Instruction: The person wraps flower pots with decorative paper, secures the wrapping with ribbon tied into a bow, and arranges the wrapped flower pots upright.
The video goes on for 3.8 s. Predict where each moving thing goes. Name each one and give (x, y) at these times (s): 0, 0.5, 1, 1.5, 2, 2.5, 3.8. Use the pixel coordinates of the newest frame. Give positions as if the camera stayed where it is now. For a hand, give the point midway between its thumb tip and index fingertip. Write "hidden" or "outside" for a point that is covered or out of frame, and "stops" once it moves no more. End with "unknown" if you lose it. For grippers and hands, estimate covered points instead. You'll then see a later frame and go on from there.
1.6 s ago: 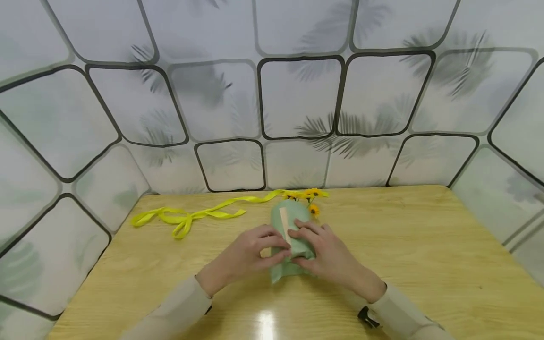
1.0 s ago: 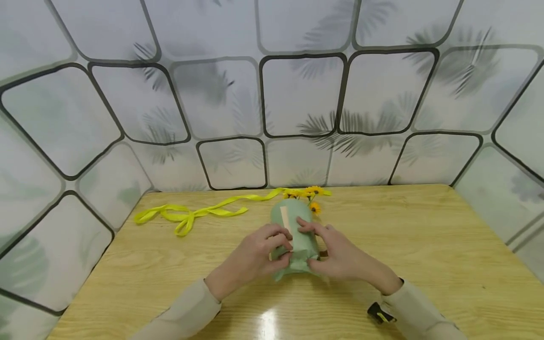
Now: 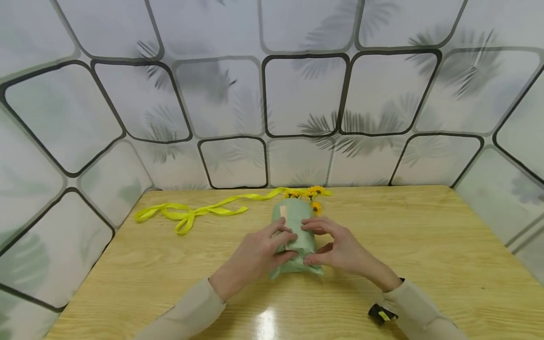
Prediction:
yellow ribbon: (207, 210) (207, 210) (207, 210) (220, 209) (267, 200) (269, 202) (276, 200)
left hand: (296, 249) (291, 249) (294, 244) (294, 244) (294, 244) (294, 244) (276, 216)
right hand: (302, 244) (322, 218) (326, 199) (348, 210) (413, 219) (392, 213) (294, 241)

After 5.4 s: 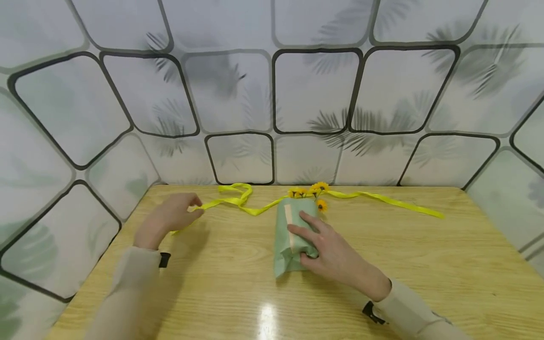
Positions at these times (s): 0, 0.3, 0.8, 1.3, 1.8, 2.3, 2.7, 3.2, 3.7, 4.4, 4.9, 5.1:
sunflower pot wrapped in green paper: (297, 230) (296, 230) (295, 229) (299, 227) (299, 228) (300, 228) (299, 228) (300, 227) (306, 212) (306, 202) stops
yellow ribbon: (268, 207) (267, 207) (267, 207) (267, 207) (269, 207) (329, 207) (338, 206) (338, 206) (338, 206) (338, 206) (338, 206) (348, 210)
left hand: (207, 211) (283, 242) (291, 248) (297, 245) (296, 245) (297, 245) (297, 242) (296, 242) (303, 231) (303, 207) stops
right hand: (295, 239) (294, 238) (293, 233) (330, 210) (386, 202) (389, 206) (310, 238) (305, 243) (314, 231) (313, 208) stops

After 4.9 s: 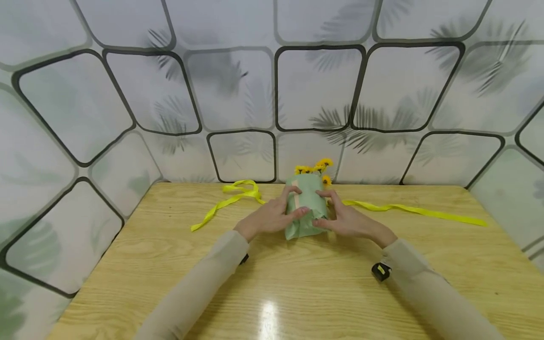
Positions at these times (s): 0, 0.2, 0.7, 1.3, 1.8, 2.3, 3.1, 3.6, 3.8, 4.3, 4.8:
sunflower pot wrapped in green paper: (308, 200) (308, 201) (307, 211) (306, 223) (303, 224) stops
yellow ribbon: (350, 203) (349, 205) (345, 216) (346, 225) (353, 223) (353, 223) (272, 231) stops
left hand: (304, 200) (306, 201) (305, 212) (303, 227) (300, 227) (276, 212) (192, 211) (134, 152) (179, 162) (238, 175) (290, 166)
right hand: (315, 206) (315, 206) (315, 214) (315, 231) (306, 239) stops

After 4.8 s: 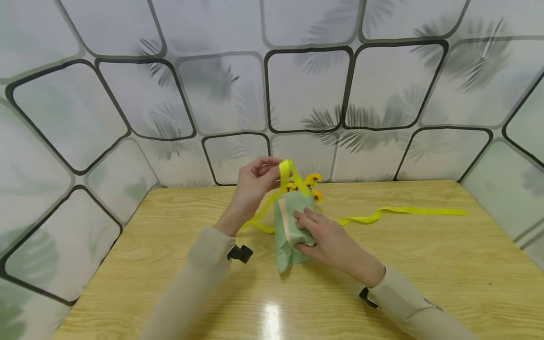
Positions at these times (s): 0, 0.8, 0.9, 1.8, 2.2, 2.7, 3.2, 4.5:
yellow ribbon: (267, 230) (282, 205) (288, 201) (294, 215) (299, 216) (300, 215) (309, 215) (312, 214)
left hand: (283, 167) (280, 209) (285, 206) (293, 241) (294, 237) (297, 240) (298, 239) (304, 238)
right hand: (298, 239) (297, 240) (297, 239) (297, 239) (299, 236) (305, 232) (339, 218) (390, 200)

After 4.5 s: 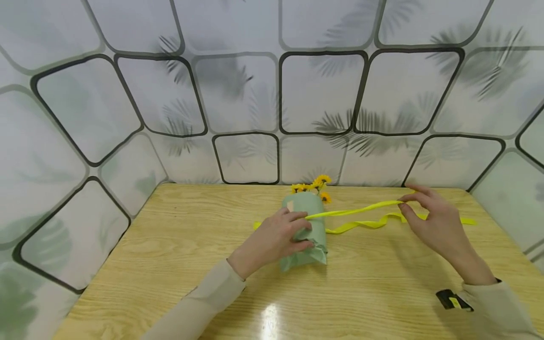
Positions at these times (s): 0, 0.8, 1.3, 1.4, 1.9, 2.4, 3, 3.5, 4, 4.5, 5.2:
yellow ribbon: (321, 215) (321, 219) (324, 223) (324, 223) (325, 226) stops
right hand: (399, 206) (443, 214) (423, 230) (402, 230) (376, 249) (403, 218) (414, 217) (410, 210) (393, 194) (362, 190) (333, 179)

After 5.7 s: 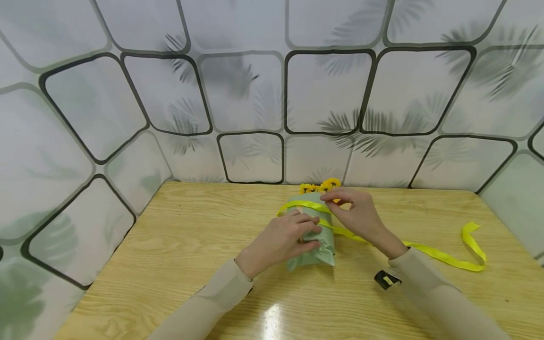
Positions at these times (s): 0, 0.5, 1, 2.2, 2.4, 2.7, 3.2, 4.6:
yellow ribbon: (327, 224) (318, 221) (318, 221) (308, 220) stops
left hand: (320, 239) (317, 238) (305, 237) (304, 203) (305, 206) (301, 210) (286, 214) (236, 214)
right hand: (323, 202) (324, 234) (317, 235) stops

